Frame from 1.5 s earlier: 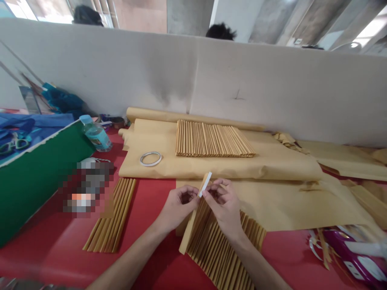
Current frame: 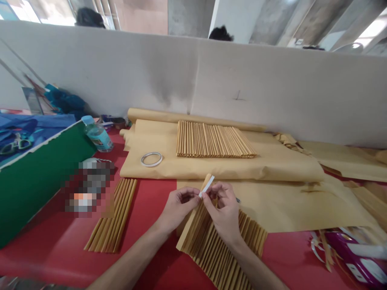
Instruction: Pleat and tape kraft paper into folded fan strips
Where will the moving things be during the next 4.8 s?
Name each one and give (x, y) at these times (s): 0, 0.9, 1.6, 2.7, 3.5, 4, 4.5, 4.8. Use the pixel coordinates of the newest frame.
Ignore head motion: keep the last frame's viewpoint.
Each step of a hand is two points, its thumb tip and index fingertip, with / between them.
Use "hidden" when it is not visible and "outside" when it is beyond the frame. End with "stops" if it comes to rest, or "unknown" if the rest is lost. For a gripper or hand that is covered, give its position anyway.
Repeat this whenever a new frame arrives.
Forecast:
left hand: (204, 198)/(202, 195) (203, 195)/(200, 195) (202, 203)/(200, 202) (206, 202)/(208, 196) (207, 204)/(211, 193) (207, 204)/(211, 196) (202, 206)/(209, 197) (208, 199)/(207, 199)
right hand: (203, 193)/(213, 190) (203, 192)/(210, 188) (211, 188)/(209, 190) (210, 187)/(207, 189) (208, 187)/(207, 181) (212, 186)/(208, 184) (211, 186)/(212, 179) (209, 189)/(211, 179)

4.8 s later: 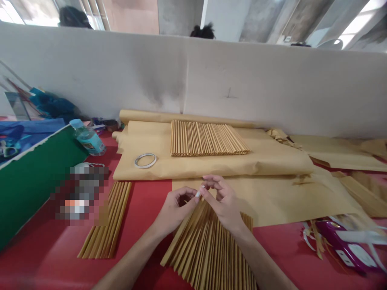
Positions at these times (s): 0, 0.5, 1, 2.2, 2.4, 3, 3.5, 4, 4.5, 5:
pleated kraft paper sheet with white tape: (205, 246) (204, 246) (203, 246) (201, 246) (200, 245) (201, 246) (200, 246) (197, 247) (195, 248) (193, 247)
left hand: (201, 198)/(201, 198) (198, 199)/(191, 207) (198, 197)/(196, 204) (198, 191)/(199, 197) (198, 193)/(200, 196) (194, 194)/(196, 195) (195, 192)/(197, 197) (194, 195)/(195, 200) (198, 195)/(195, 200) (200, 193)/(196, 201)
right hand: (203, 187)/(204, 178) (202, 189)/(204, 178) (200, 190)/(202, 180) (200, 190)/(199, 192) (200, 190)/(199, 192) (200, 191)/(200, 194) (202, 193)/(199, 194) (200, 194)/(198, 197) (202, 195)/(200, 198) (202, 193)/(201, 196)

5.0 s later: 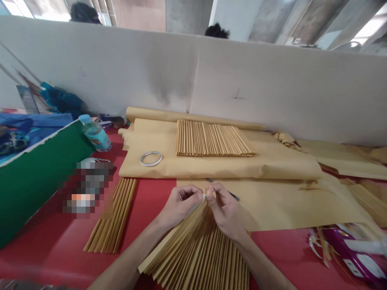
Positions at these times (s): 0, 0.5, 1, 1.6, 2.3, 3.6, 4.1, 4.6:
pleated kraft paper sheet with white tape: (200, 247) (199, 243) (199, 244) (207, 239) (208, 235) (206, 235) stops
left hand: (208, 194)/(203, 201) (196, 187)/(193, 194) (196, 191)/(197, 189) (197, 198)/(198, 198) (192, 195)/(191, 196) (188, 189)/(188, 195) (187, 189)/(186, 194) (184, 186)/(182, 192)
right hand: (209, 193)/(207, 197) (225, 185)/(225, 185) (218, 196)/(212, 193) (211, 183)/(212, 175) (198, 202)/(191, 194) (196, 203)/(186, 190) (200, 204)/(186, 189) (204, 200)/(188, 188)

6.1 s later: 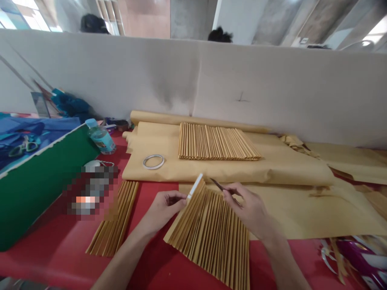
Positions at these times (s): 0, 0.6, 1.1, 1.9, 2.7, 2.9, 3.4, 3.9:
slim craft knife: (223, 188) (202, 198) (203, 198) (203, 199) (203, 200) (201, 198) (206, 199) (208, 203)
left hand: (189, 202)/(189, 201) (188, 197)/(187, 197) (188, 198)/(187, 198) (188, 198)/(188, 198) (188, 197)/(189, 197) (187, 196)/(188, 196) (187, 195)/(187, 196) (192, 205)/(197, 203)
right hand: (223, 193)/(222, 193) (209, 204)/(198, 195) (210, 204)/(198, 193) (209, 204)/(198, 193) (206, 202)/(196, 194) (207, 203)/(197, 194) (209, 203)/(204, 199) (197, 198)/(197, 203)

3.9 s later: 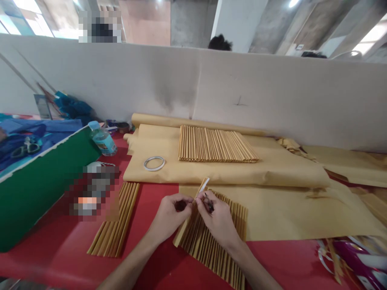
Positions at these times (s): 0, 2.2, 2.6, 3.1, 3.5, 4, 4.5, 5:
pleated kraft paper sheet with white tape: (212, 238) (213, 231) (210, 231) (206, 230) stops
slim craft knife: (208, 203) (318, 210) (213, 189) (200, 195) stops
left hand: (192, 205)/(197, 204) (190, 200)/(191, 201) (190, 199)/(194, 197) (189, 195)/(192, 191) (189, 194)/(192, 190) (189, 194)/(192, 191) stops
right hand: (197, 199)/(197, 204) (305, 205)/(297, 206) (206, 189)/(205, 184) (207, 201)/(200, 195) stops

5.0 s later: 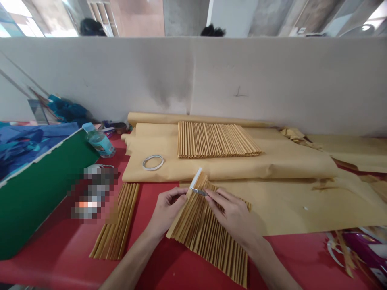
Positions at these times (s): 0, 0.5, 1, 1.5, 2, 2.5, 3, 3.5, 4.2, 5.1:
right hand: (210, 198)/(202, 190) (210, 199)/(203, 191) (209, 199)/(202, 192) (208, 199)/(201, 192) (208, 199)/(202, 192) (207, 199)/(202, 192) (210, 196)/(203, 196) (208, 195)/(207, 207) (214, 198)/(204, 193) (216, 198)/(207, 189)

